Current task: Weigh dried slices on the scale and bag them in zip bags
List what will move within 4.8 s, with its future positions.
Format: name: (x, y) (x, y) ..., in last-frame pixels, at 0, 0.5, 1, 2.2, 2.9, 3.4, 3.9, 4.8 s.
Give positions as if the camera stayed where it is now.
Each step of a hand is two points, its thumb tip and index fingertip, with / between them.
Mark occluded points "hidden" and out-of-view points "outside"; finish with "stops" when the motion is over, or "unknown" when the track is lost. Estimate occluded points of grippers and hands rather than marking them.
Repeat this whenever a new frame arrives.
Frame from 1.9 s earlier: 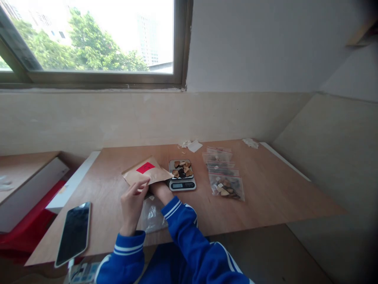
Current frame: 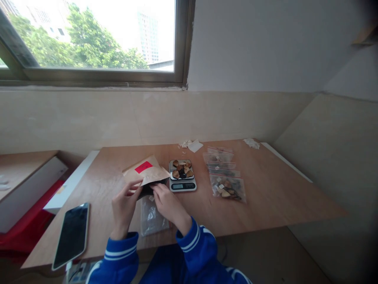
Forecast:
brown paper pouch with red label: (146, 172) (147, 174) (148, 174) (144, 165) (138, 159) stops
clear zip bag: (154, 216) (154, 216) (154, 216) (154, 216) (154, 216) (158, 205) (158, 198) (161, 195)
left hand: (143, 185)/(141, 180) (143, 187)/(142, 183) (144, 187)/(142, 183) (136, 158)/(136, 157) (130, 167)/(116, 159) (171, 203)/(171, 210) (170, 196)/(173, 204) (177, 196)/(177, 206)

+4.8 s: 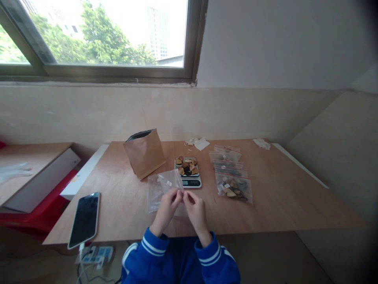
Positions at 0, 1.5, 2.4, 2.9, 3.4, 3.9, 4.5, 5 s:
tan and dark dried slices: (187, 166) (186, 168) (184, 167) (173, 179) (174, 190) (172, 193) (168, 192) (169, 191)
left hand: (182, 192)/(182, 201) (162, 176)/(163, 187) (167, 178)/(168, 189) (168, 181)/(170, 188) (167, 181)/(168, 192) (167, 182)/(169, 193) (164, 181)/(166, 192) (164, 180)/(166, 191)
right hand: (184, 192)/(179, 196) (186, 171)/(187, 166) (188, 165)/(186, 164) (170, 183)/(168, 186) (169, 182)/(171, 186) (171, 170)/(174, 178) (179, 164)/(180, 162) (176, 173)/(179, 164)

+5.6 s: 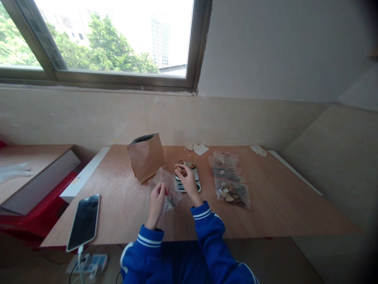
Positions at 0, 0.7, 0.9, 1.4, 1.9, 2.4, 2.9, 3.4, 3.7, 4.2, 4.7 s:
tan and dark dried slices: (169, 195) (171, 199) (173, 199) (174, 199) (171, 189) (166, 189) stops
right hand: (176, 170)/(175, 167) (177, 165)/(180, 158) (177, 167)/(178, 163) (183, 172)/(178, 167) (175, 172)/(173, 166) (168, 184)/(167, 176) (175, 171)/(172, 170) (179, 168)/(176, 163) (181, 167)/(177, 165) (172, 164)/(169, 162) (193, 170)/(189, 168)

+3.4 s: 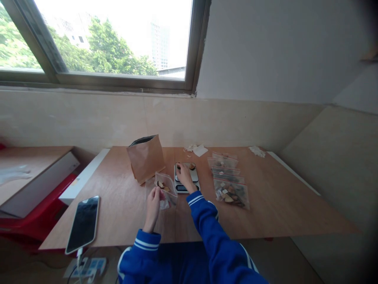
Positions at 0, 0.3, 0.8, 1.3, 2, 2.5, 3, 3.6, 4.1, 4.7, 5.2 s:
clear zip bag: (165, 191) (165, 190) (165, 191) (166, 191) (165, 192) (167, 190) (177, 193) (181, 196) stops
tan and dark dried slices: (164, 188) (164, 188) (164, 188) (165, 189) (165, 190) (167, 189) (180, 196) (184, 200) stops
left hand: (161, 186)/(162, 195) (161, 186)/(162, 195) (161, 186)/(162, 195) (161, 186)/(163, 195) (161, 186)/(162, 195) (161, 188)/(163, 195) (165, 187)/(162, 183) (169, 186)/(169, 188) stops
right hand: (179, 169)/(175, 164) (181, 168)/(177, 166) (171, 165)/(168, 163) (192, 171)/(189, 169) (172, 171)/(170, 167) (169, 198)/(174, 179) (189, 185)/(184, 185) (198, 187)/(196, 187) (197, 187)/(195, 187) (197, 187)/(196, 188) (194, 188)/(192, 188)

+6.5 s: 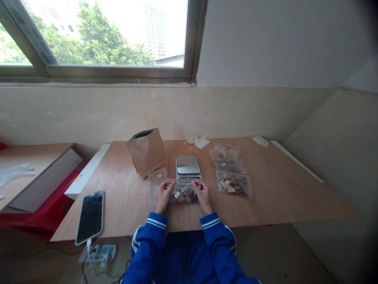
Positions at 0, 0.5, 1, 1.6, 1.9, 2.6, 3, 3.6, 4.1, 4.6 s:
brown paper pouch with red label: (148, 152) (148, 152) (148, 152) (148, 152) (148, 152) (148, 152) (148, 152) (148, 152) (148, 152) (153, 161)
clear zip bag: (184, 192) (181, 192) (180, 193) (181, 191) (182, 191) (180, 190) (178, 190) (235, 194) (234, 191) (236, 194)
tan and dark dried slices: (185, 195) (182, 195) (181, 195) (183, 194) (184, 193) (182, 192) (180, 194) (237, 199) (236, 195) (238, 199)
left hand: (174, 182)/(175, 182) (175, 183)/(175, 182) (175, 183)/(175, 184) (176, 184)/(176, 183) (175, 183)/(175, 183) (169, 181)/(172, 185) (162, 179)/(169, 184) (160, 180)/(171, 187) (141, 143)/(135, 135) (146, 154)/(145, 155)
right hand: (192, 181)/(192, 181) (182, 182)/(183, 175) (180, 180)/(177, 184) (180, 180)/(179, 184) (182, 181)/(181, 185) (188, 181)/(184, 184) (192, 180)/(189, 183) (249, 181)/(252, 181) (231, 190)/(237, 183) (196, 185)/(190, 176)

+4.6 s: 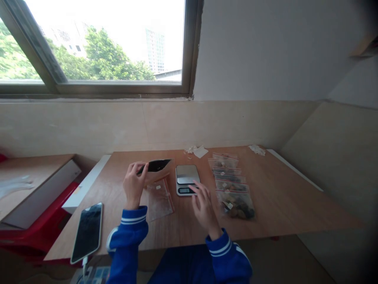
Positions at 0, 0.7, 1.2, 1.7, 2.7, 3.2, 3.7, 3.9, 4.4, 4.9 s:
brown paper pouch with red label: (154, 172) (162, 182) (160, 182) (160, 179) (160, 176) (158, 171) stops
handful of dark dried slices: hidden hidden hidden hidden (177, 182) (193, 175) (192, 175) (191, 175) (188, 174) (187, 175)
left hand: (147, 165)/(146, 165) (161, 193)/(161, 196) (164, 195)/(164, 199) (161, 189)/(161, 193) (163, 182)/(162, 185) (153, 175)/(153, 179) (152, 176)/(152, 181) stops

